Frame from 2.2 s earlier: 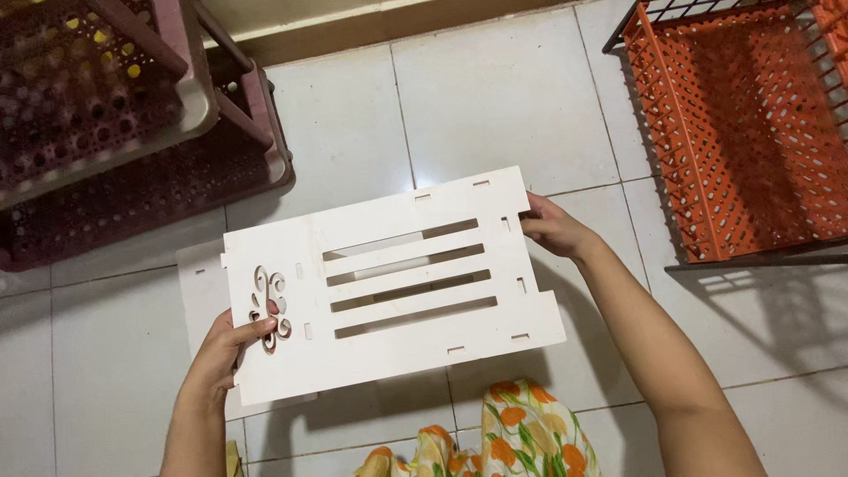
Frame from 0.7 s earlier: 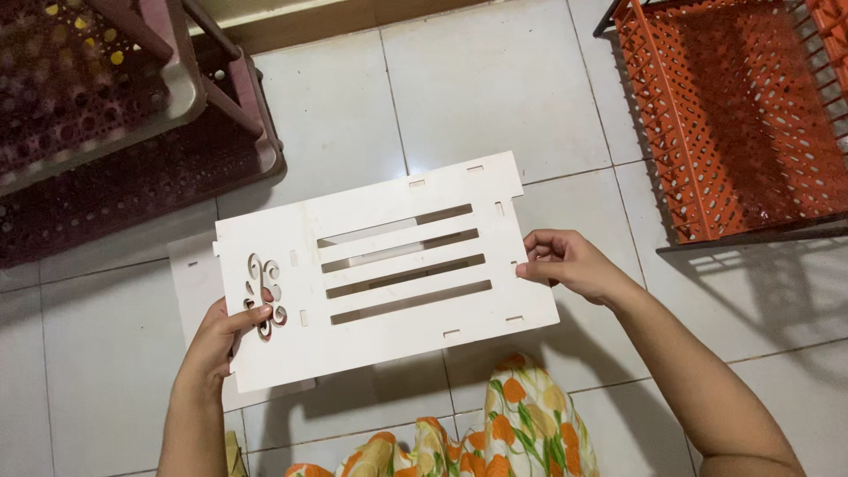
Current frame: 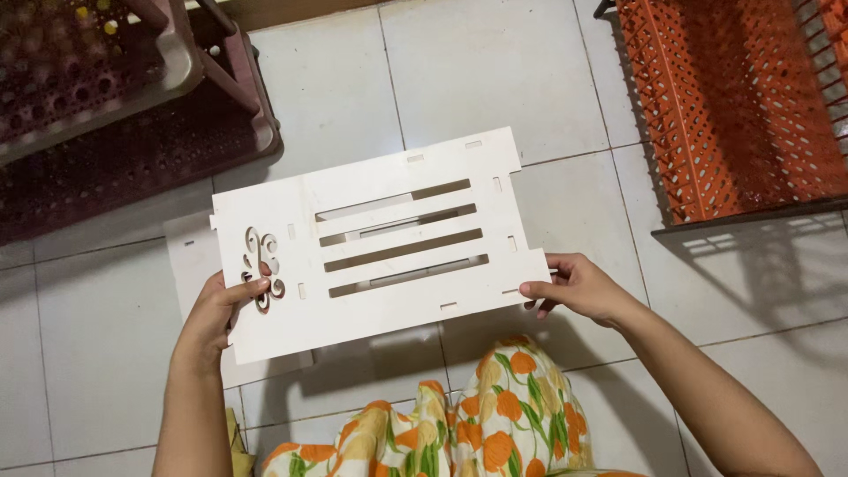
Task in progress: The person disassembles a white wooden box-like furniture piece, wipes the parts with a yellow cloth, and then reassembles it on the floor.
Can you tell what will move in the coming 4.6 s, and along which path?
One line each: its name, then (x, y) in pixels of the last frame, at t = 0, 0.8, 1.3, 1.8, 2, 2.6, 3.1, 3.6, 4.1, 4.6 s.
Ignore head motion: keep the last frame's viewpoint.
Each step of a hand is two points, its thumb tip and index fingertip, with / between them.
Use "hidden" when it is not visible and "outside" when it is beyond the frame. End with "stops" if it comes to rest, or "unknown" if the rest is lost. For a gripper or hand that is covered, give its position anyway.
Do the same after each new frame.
white wooden shelf unit with slatted sides: (382, 245) (379, 241) (380, 239) (371, 249) (369, 249) (376, 244) (390, 239) (388, 235) (369, 219) (395, 185)
left hand: (266, 285)/(268, 273) (266, 283)/(265, 271) (269, 281)/(270, 270) (268, 281)/(271, 270) (268, 282)/(269, 272) (227, 264)/(263, 261) (321, 267)/(323, 260) (325, 267)/(325, 259) (245, 261)/(234, 241) (258, 236)/(238, 216)
right hand: (524, 290)/(515, 280) (526, 296)/(519, 282) (503, 275)/(526, 212) (428, 283)/(431, 222) (400, 302)/(394, 246) (383, 270)/(387, 192) (393, 302)/(356, 276) (402, 300)/(360, 272) (490, 277)/(467, 225) (494, 236)/(498, 231)

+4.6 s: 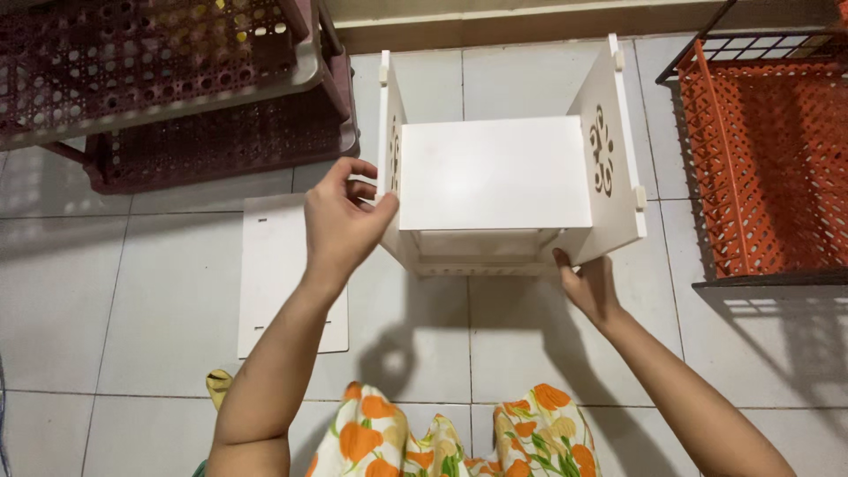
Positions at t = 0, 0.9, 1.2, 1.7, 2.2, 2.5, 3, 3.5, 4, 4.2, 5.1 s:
white wooden shelf unit with slatted sides: (497, 179) (480, 256) stops
white top panel with four slots: (285, 272) (299, 260) (304, 265) (306, 265) (315, 263) (319, 259) (269, 268) (401, 184) (512, 129) (508, 134) (519, 135)
left hand: (389, 193)/(374, 176) (297, 314)/(233, 302) (293, 316)/(237, 313) (309, 320)/(240, 303) (288, 315)/(259, 315) (270, 308)/(280, 316) (194, 332)/(222, 318) (101, 283)/(171, 267) (340, 223)/(363, 242) (342, 230)/(364, 251) (334, 220)/(349, 195)
right hand: (559, 251)/(562, 248) (554, 271)/(566, 250) (552, 309)/(575, 269) (531, 330)/(544, 306) (410, 350)/(417, 336) (380, 315)/(389, 306) (350, 307)/(351, 305) (691, 81)/(674, 82) (699, 7)/(684, 28) (692, 18)/(679, 30) (699, 8)/(688, 17)

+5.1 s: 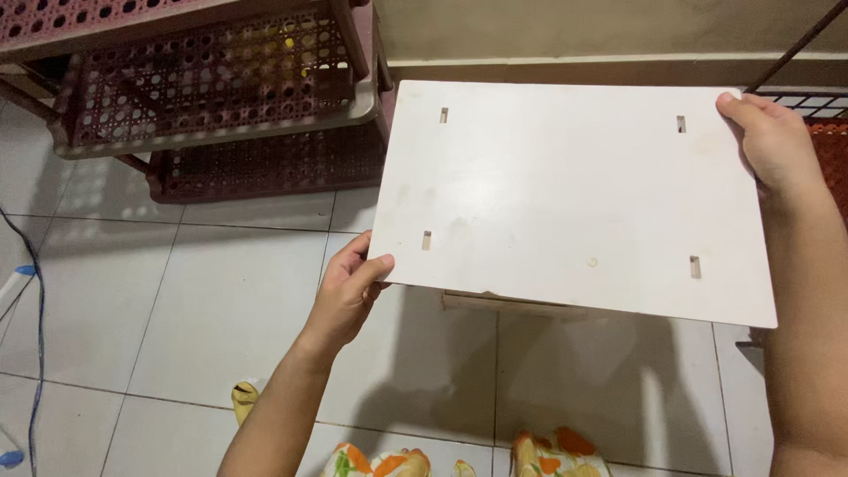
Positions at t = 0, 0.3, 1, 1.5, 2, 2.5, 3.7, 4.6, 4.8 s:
white wooden shelf unit with slatted sides: (510, 303) (510, 303) (510, 303) (510, 303) (510, 303) (510, 303) (413, 351) (115, 361) (90, 367)
white top panel with four slots: (566, 196) (561, 198) (567, 193) (566, 196) (593, 191) (590, 197) (391, 265) outside outside
left hand: (388, 257)/(401, 235) (379, 240)/(396, 219) (402, 238)/(405, 208) (399, 181)/(402, 175) (405, 165)/(406, 159) (397, 163)/(401, 159) (322, 361)/(321, 363) (74, 439)/(81, 448) (57, 442)/(68, 453)
right hand: (725, 100)/(715, 106) (737, 128)/(724, 142) (719, 217)/(710, 220) (725, 196)/(717, 194) (744, 193)/(797, 131) (684, 185)/(682, 137) (482, 315)/(488, 322) (186, 290)/(153, 269) (156, 289)/(120, 271)

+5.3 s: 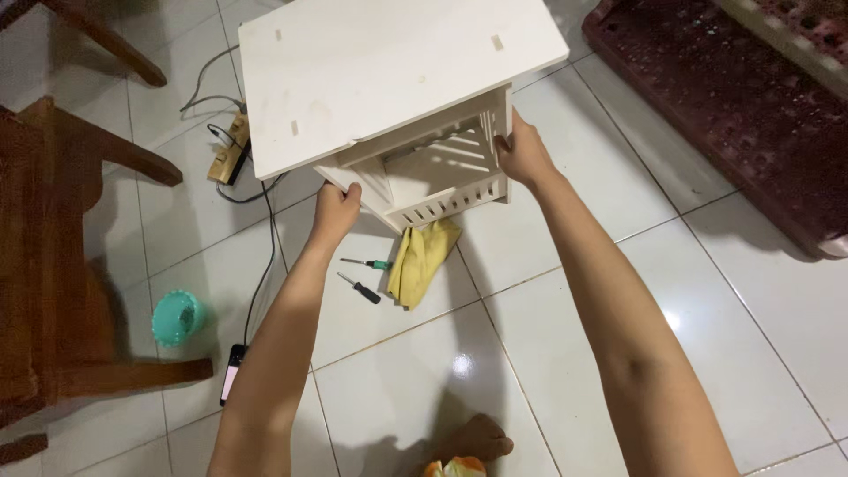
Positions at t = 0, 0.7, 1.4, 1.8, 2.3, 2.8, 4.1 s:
white wooden shelf unit with slatted sides: (421, 162) (390, 188) stops
white top panel with four slots: (391, 64) (379, 103) stops
yellow cloth: (421, 262) (426, 257) (346, 337) (328, 339) (328, 339) hidden hidden
pink tiered plastic rack: (749, 93) (749, 93) (749, 93) (847, 82) outside outside outside
left hand: (356, 184)/(356, 193) (429, 294)/(428, 276) (356, 339)/(326, 324) (405, 343)/(392, 306) (443, 325)/(445, 294) (610, 204)/(619, 168) outside
right hand: (497, 140)/(493, 102) (511, 202)/(550, 154) (655, 272)/(687, 250) outside outside outside outside

